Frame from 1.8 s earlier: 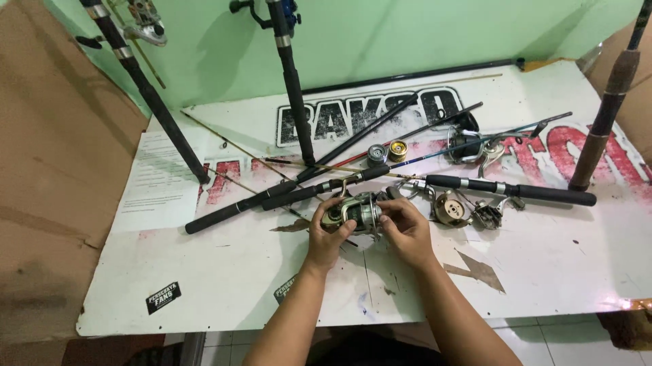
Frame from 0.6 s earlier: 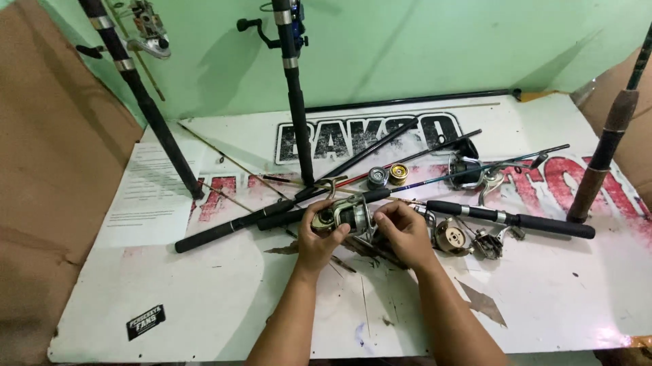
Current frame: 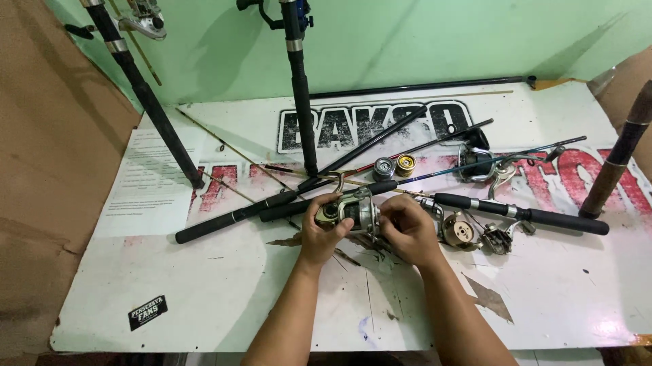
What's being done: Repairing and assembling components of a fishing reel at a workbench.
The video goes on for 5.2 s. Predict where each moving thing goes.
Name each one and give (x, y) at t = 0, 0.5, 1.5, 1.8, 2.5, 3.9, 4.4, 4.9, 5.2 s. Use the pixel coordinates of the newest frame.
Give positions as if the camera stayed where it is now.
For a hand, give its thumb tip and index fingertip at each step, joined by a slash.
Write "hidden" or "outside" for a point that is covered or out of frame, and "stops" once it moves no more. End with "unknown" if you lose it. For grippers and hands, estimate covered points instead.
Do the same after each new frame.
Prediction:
left hand: (352, 221)/(339, 198) (352, 224)/(338, 198) (353, 222)/(338, 198) (357, 223)/(331, 188) (353, 228)/(319, 183) (327, 201)/(338, 195) (323, 197)/(336, 192) (329, 201)/(332, 193) (325, 201)/(330, 196)

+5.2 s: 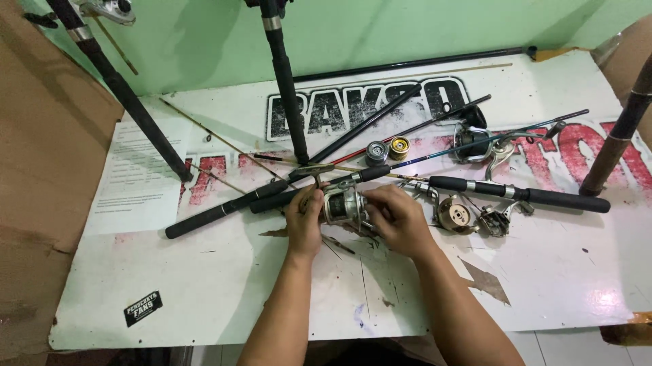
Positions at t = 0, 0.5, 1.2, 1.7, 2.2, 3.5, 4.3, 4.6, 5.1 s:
left hand: (317, 190)/(323, 184) (322, 193)/(325, 188) (314, 193)/(320, 186) (320, 193)/(325, 186) (315, 192)/(321, 193) (319, 196)/(323, 192) (319, 203)/(320, 195) (313, 197)/(320, 188) (314, 196)/(322, 188)
right hand: (365, 207)/(362, 195) (369, 204)/(368, 200) (368, 206)/(366, 204) (367, 207)/(365, 199) (375, 200)/(372, 200) (368, 208)/(367, 205) (369, 209)/(367, 196) (366, 211)/(363, 209) (369, 209)/(364, 207)

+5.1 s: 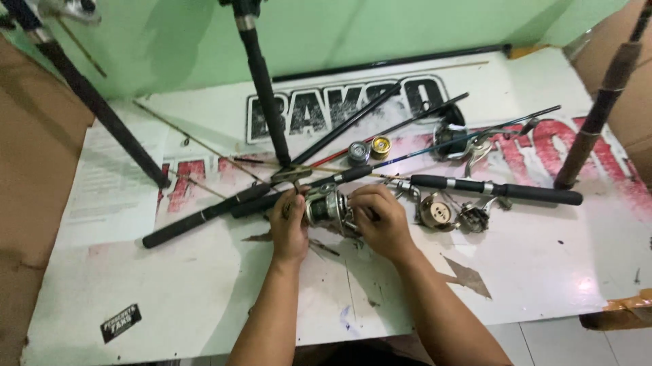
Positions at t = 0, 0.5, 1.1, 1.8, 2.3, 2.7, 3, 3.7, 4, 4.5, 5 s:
small dark drag knob: (350, 207) (355, 200) (355, 202) (356, 202) (353, 205) (353, 203) (353, 204) (354, 203) (353, 206) (356, 207) (336, 210)
left hand: (299, 195)/(308, 186) (307, 196)/(307, 187) (304, 196)/(311, 186) (304, 195)/(310, 185) (301, 195)/(310, 190) (307, 197)/(309, 190) (300, 196)/(307, 187) (306, 199)/(310, 195) (308, 200)/(313, 195) (310, 202)/(314, 189) (301, 193)/(311, 192)
right hand: (355, 205)/(350, 203) (357, 198)/(354, 195) (356, 200)/(355, 200) (359, 201)/(356, 199) (358, 203)/(354, 203) (355, 206)/(353, 196) (356, 206)/(353, 200) (362, 200)/(359, 202) (355, 209)/(355, 202) (358, 199)/(360, 206) (348, 208)/(335, 202)

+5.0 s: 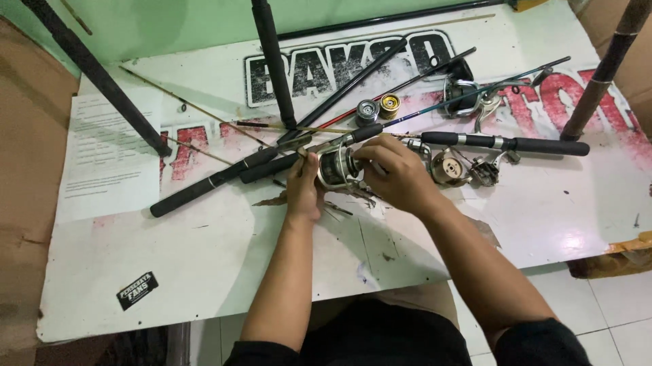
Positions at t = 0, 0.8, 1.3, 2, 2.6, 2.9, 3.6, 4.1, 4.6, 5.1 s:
silver spinning fishing reel: (333, 168) (335, 170) (325, 156) (322, 152) (335, 162) (333, 162) (334, 163) (336, 164) stops
dark grey cloth: hidden (395, 173) (395, 173) (395, 168) (386, 175) (379, 175) (381, 176) (375, 177) (377, 176) (383, 170)
small dark drag knob: (356, 164) (359, 167) (416, 160) hidden hidden hidden hidden hidden hidden hidden
left hand: (313, 151)/(321, 151) (314, 154)/(325, 148) (298, 149)/(310, 141) (309, 160)/(311, 147) (333, 168)/(328, 144) (329, 167)/(320, 143) (330, 168)/(323, 150) (335, 167)/(327, 144) stops
right hand: (367, 162)/(355, 154) (360, 178)/(363, 156) (410, 170)/(415, 153) (391, 184)/(395, 161) (357, 170)/(361, 160) (362, 175)/(360, 163) (370, 177)/(366, 166) (370, 174)/(366, 165) (372, 177)/(369, 166) (370, 162)/(373, 156)

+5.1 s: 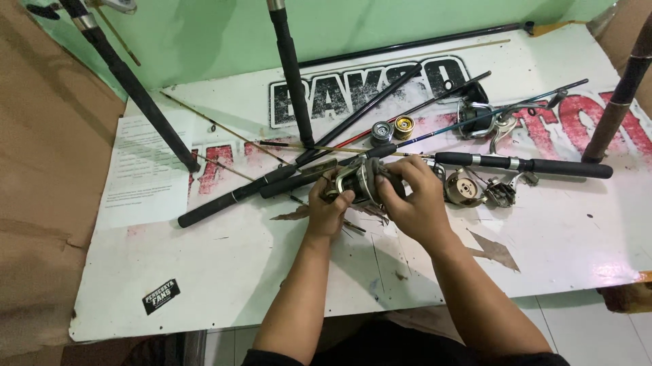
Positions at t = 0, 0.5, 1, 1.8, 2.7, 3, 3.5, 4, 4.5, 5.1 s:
silver spinning fishing reel: (354, 183) (355, 183) (353, 187) (345, 182) (349, 185) (347, 184) (350, 193) (338, 192) (341, 200) (329, 189)
dark grey cloth: (387, 181) (386, 185) (382, 179) (377, 185) (381, 186) (388, 173) (369, 178) (385, 180) (372, 182) (378, 191)
left hand: (352, 188)/(344, 165) (352, 189)/(342, 167) (348, 190)/(340, 169) (336, 187)/(331, 164) (342, 185)/(331, 162) (337, 189)/(332, 166) (336, 191)/(341, 174) (322, 195)/(332, 178) (323, 201)/(334, 179) (313, 187)/(326, 170)
right hand: (381, 178)/(384, 173) (387, 175)/(382, 169) (382, 185)/(380, 172) (376, 194)/(377, 182) (382, 181)/(380, 175) (393, 169)/(390, 157) (372, 179)/(371, 170) (395, 168)/(396, 157) (365, 193)/(363, 171) (383, 186)/(379, 163)

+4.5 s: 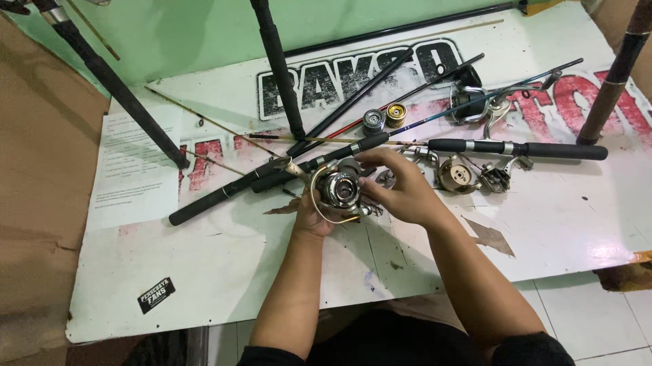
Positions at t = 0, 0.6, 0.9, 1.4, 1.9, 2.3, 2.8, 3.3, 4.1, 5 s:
silver spinning fishing reel: (335, 189) (323, 178) (323, 179) (333, 171) (339, 175) (339, 174) (340, 173) (334, 169) (337, 169) (341, 175)
dark grey cloth: (365, 170) (371, 179) (373, 182) (386, 159) (360, 162) (358, 155) (359, 153) (353, 155) (358, 151) (375, 155)
left hand: (317, 191)/(327, 168) (306, 177)/(319, 159) (305, 178)/(319, 158) (315, 175)/(324, 159) (331, 179)/(328, 157) (333, 177)/(331, 157) (334, 176)/(331, 157) (331, 174)/(326, 155) (335, 172)/(329, 153) (334, 181)/(327, 154)
right hand: (358, 181)/(356, 159) (376, 174)/(372, 150) (361, 192)/(364, 172) (379, 151)/(386, 136) (363, 169)/(360, 164) (361, 174)/(357, 171) (359, 176)/(357, 174) (353, 184)/(353, 179) (357, 175)/(356, 168) (377, 169)/(372, 162)

